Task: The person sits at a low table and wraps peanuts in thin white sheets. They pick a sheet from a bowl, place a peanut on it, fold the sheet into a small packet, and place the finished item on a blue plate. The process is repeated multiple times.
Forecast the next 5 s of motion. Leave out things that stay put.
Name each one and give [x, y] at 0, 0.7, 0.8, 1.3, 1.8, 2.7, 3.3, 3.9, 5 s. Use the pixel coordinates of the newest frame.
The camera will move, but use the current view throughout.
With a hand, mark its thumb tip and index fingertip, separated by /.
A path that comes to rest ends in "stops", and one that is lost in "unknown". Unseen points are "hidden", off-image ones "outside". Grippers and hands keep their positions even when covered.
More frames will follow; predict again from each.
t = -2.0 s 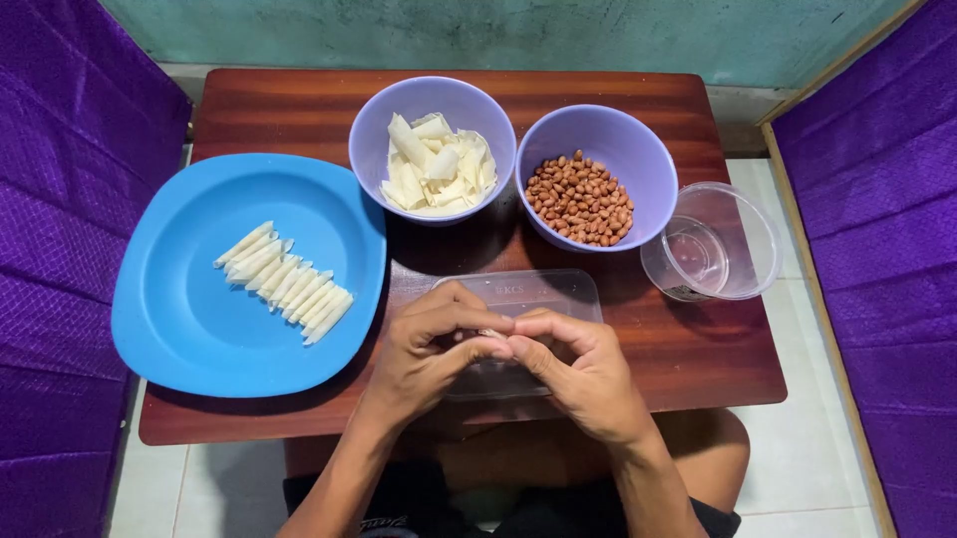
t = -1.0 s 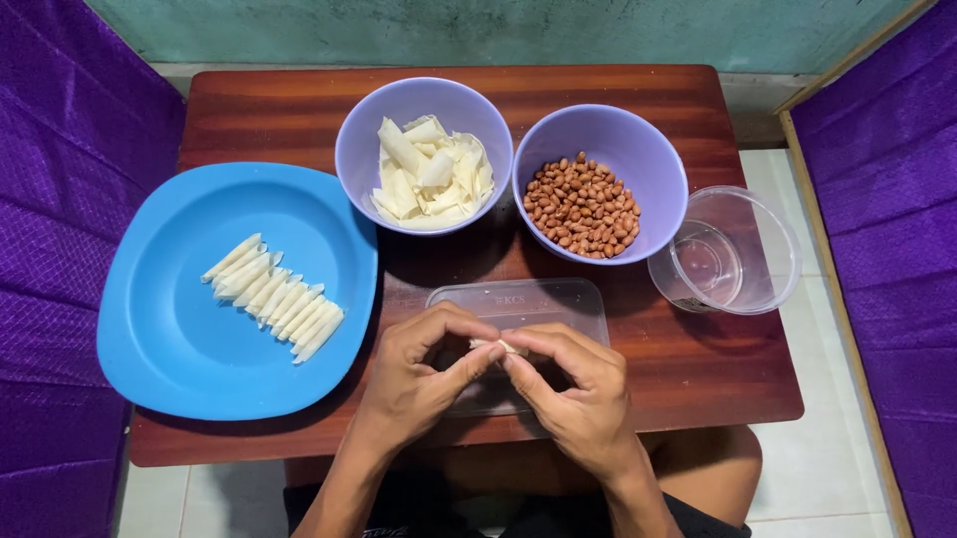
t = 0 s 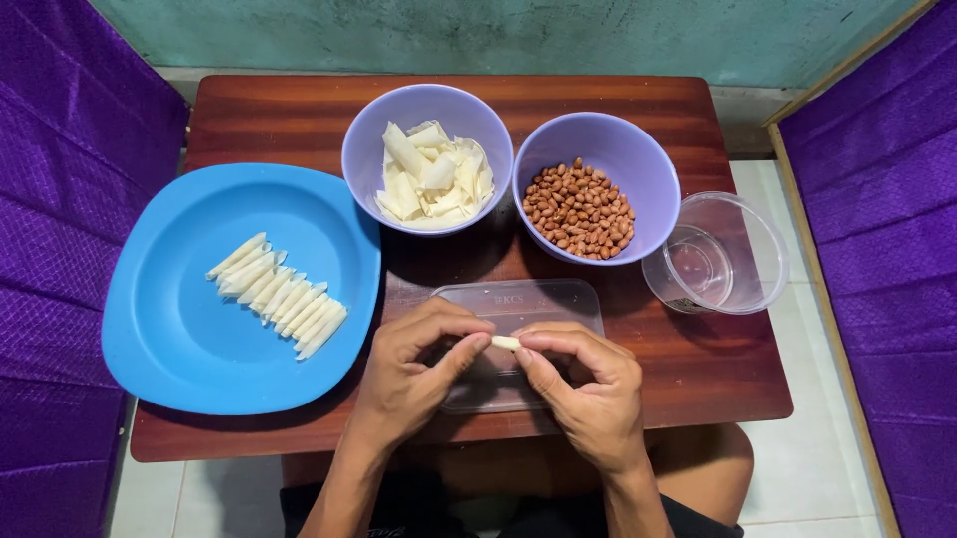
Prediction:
small rolled white packet: [505, 342] [504, 346] [511, 345] [368, 320] [244, 228] [234, 238] [227, 244] stops
left hand: [488, 342]/[496, 330] [500, 355]/[509, 337] [500, 352]/[509, 334] [379, 331]/[383, 316] [265, 229]/[268, 223] [265, 205]/[275, 199] [384, 190]/[395, 180] [378, 180]/[390, 164] [400, 197]/[413, 185]
right hand: [518, 354]/[518, 343] [513, 359]/[514, 348] [528, 348]/[529, 340] [411, 324]/[402, 315] [278, 237]/[265, 229] [288, 228]/[268, 221] [465, 150]/[461, 154] [432, 192]/[442, 198] [447, 138]/[444, 117]

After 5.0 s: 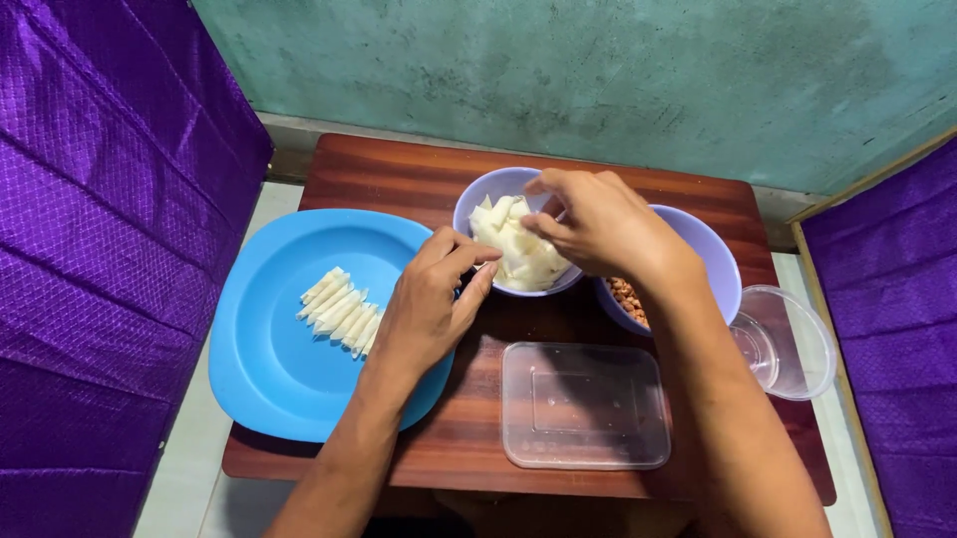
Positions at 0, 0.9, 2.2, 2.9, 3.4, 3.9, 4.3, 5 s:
thin white wrapper sheet: hidden [534, 279] [613, 388] [607, 391] [598, 406] stops
left hand: [493, 265]/[504, 255] [535, 296]/[516, 220] [609, 368]/[618, 360] [609, 371]/[619, 365] [593, 378]/[612, 365] [606, 389]/[608, 389] [607, 388]/[597, 404] [606, 393]/[609, 368]
right hand: [536, 218]/[531, 198] [565, 287]/[564, 275] [620, 376]/[617, 368] [627, 381]/[616, 372] [607, 403]/[626, 390] [606, 397]/[616, 371] [611, 383]/[601, 376] [630, 381]/[619, 356]

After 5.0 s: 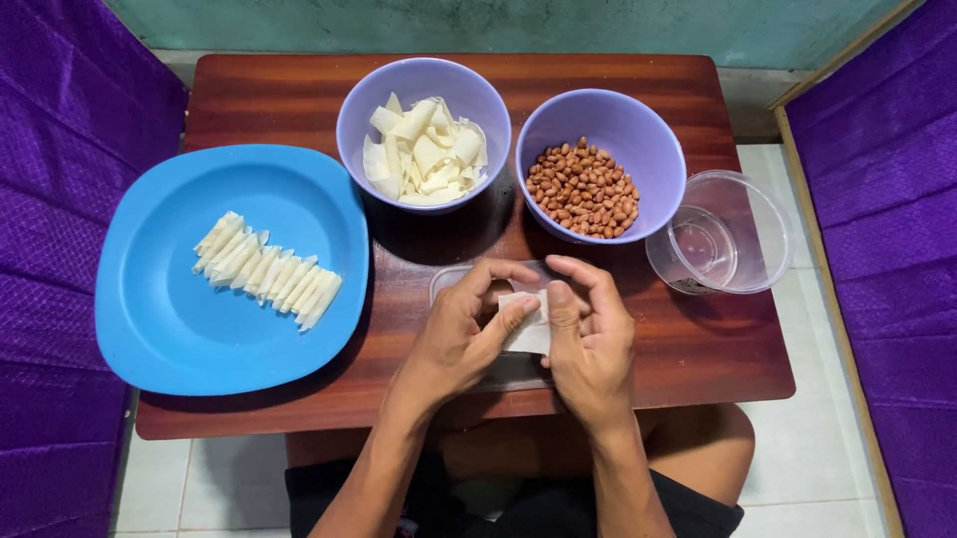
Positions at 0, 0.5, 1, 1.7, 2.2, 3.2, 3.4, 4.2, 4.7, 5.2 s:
left hand: [532, 303]/[536, 277] [500, 292]/[509, 270] [499, 326]/[504, 315] [512, 339]/[509, 326] [505, 329]/[504, 320] [508, 339]/[498, 329] [503, 329]/[502, 301] [550, 235]/[568, 217] [551, 192]/[558, 168] [548, 194]/[557, 172]
right hand: [557, 287]/[549, 264] [552, 284]/[540, 269] [548, 324]/[545, 312] [563, 331]/[564, 315] [569, 330]/[567, 321] [545, 346]/[539, 334] [539, 357]/[530, 339] [588, 287]/[576, 275] [605, 192]/[610, 203] [599, 180]/[594, 193]

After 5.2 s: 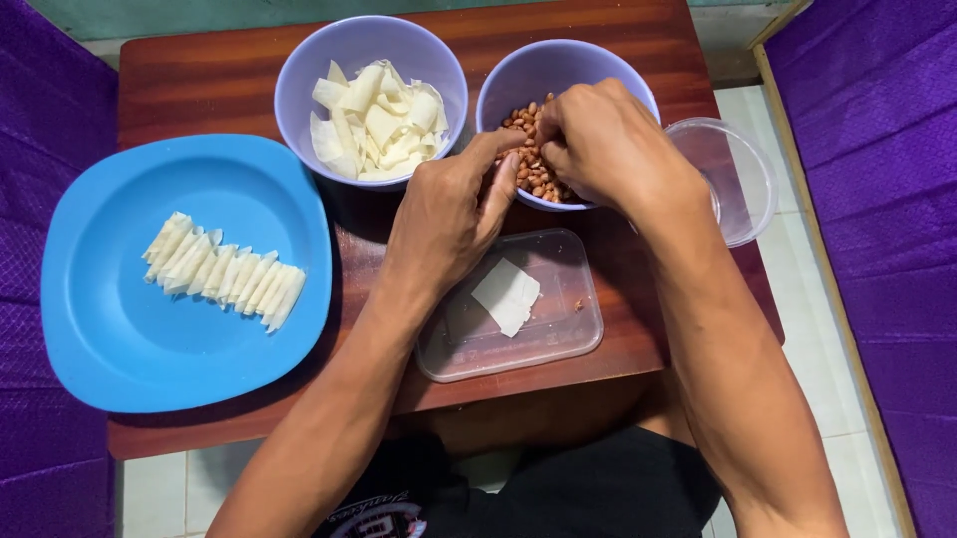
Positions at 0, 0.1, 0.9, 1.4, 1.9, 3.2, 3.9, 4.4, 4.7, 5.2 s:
left hand: [513, 165]/[521, 140] [513, 164]/[521, 142] [496, 340]/[496, 323] [498, 333]/[498, 331] [509, 332]/[496, 322] [503, 325]/[500, 310] [499, 319]/[496, 307] [497, 313]/[494, 299] [497, 312]/[491, 300] [497, 303]/[494, 292]
right hand: [569, 144]/[565, 158] [572, 143]/[555, 153] [527, 330]/[512, 322] [527, 328]/[516, 328] [517, 329]/[512, 317] [513, 324]/[507, 312] [506, 320]/[507, 302] [508, 311]/[499, 294] [507, 314]/[505, 301] [506, 303]/[501, 286]

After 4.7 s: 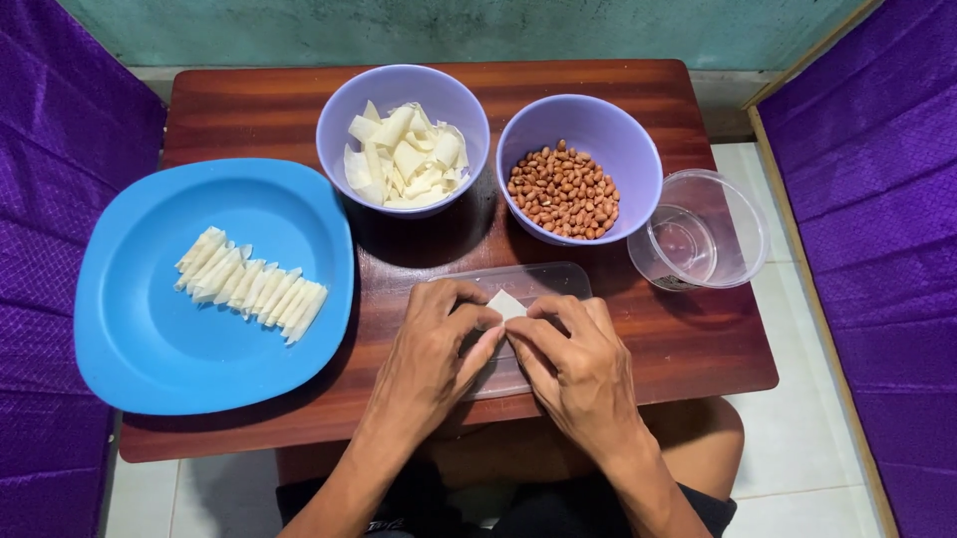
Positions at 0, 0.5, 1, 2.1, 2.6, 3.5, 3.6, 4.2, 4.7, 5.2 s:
thin white wrapper sheet: [505, 308] [505, 304] [499, 308] [486, 323] [477, 334] [503, 326] [519, 321] [546, 315] [510, 323] [490, 320]
left hand: [502, 334]/[497, 322] [502, 325]/[500, 314] [489, 315]/[491, 301] [481, 329]/[486, 319] [501, 354]/[469, 324] [477, 328]/[482, 318] [519, 351]/[518, 325] [520, 336]/[525, 331] [505, 308]/[514, 295] [502, 334]/[500, 297]
right hand: [512, 336]/[510, 324] [511, 326]/[507, 310] [508, 321]/[507, 316] [508, 331]/[488, 314] [502, 353]/[473, 338] [516, 332]/[497, 335] [529, 328]/[504, 323] [553, 314]/[533, 308] [519, 323]/[501, 323] [508, 336]/[488, 333]

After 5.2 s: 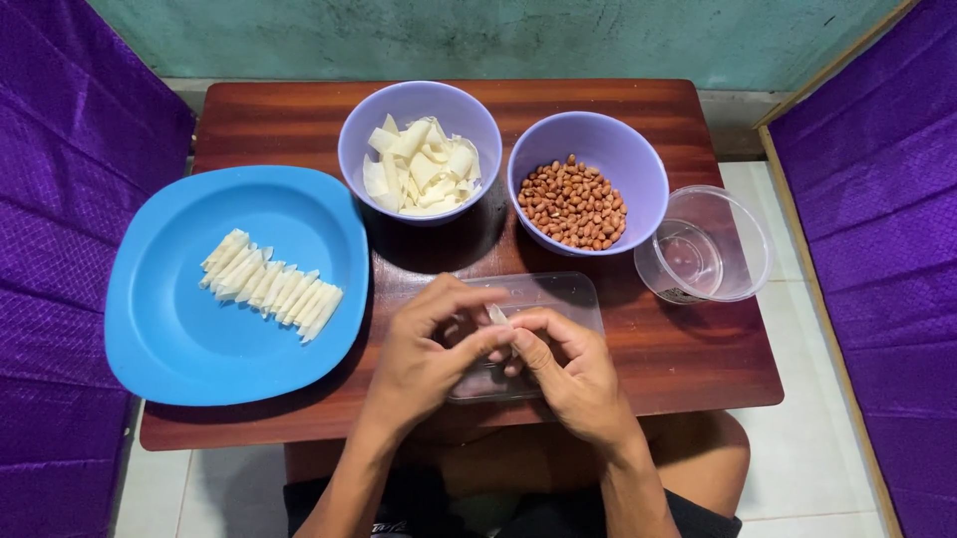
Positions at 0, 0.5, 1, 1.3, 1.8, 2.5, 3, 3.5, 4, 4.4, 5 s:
thin white wrapper sheet: [499, 318] [479, 321] [310, 337] [180, 256] [197, 246] stops
purple bowl of white sheets: [420, 151] [420, 151] [420, 151] [420, 151] [420, 151] [420, 151] [420, 151] [431, 163] [431, 201] [432, 200] [416, 189]
thin white wrapper sheet: hidden hidden hidden hidden hidden hidden hidden hidden [458, 186] [451, 196] [438, 190]
left hand: [511, 332]/[510, 297] [419, 326]/[416, 290] [305, 327]/[314, 320] [167, 261]/[176, 246] [216, 263]/[214, 254] [214, 254]/[220, 247] [376, 237]/[384, 216] [404, 239]/[418, 202] [412, 288]/[423, 281] [414, 287]/[427, 280] [413, 278]/[423, 267]
right hand: [516, 335]/[497, 333] [499, 329]/[483, 334] [360, 337]/[351, 336] [243, 240]/[251, 246] [243, 242]/[260, 244] [254, 232]/[264, 236] [419, 204]/[400, 192] [419, 230]/[392, 221] [465, 248]/[460, 249] [455, 228]/[458, 225] [460, 198]/[442, 175]

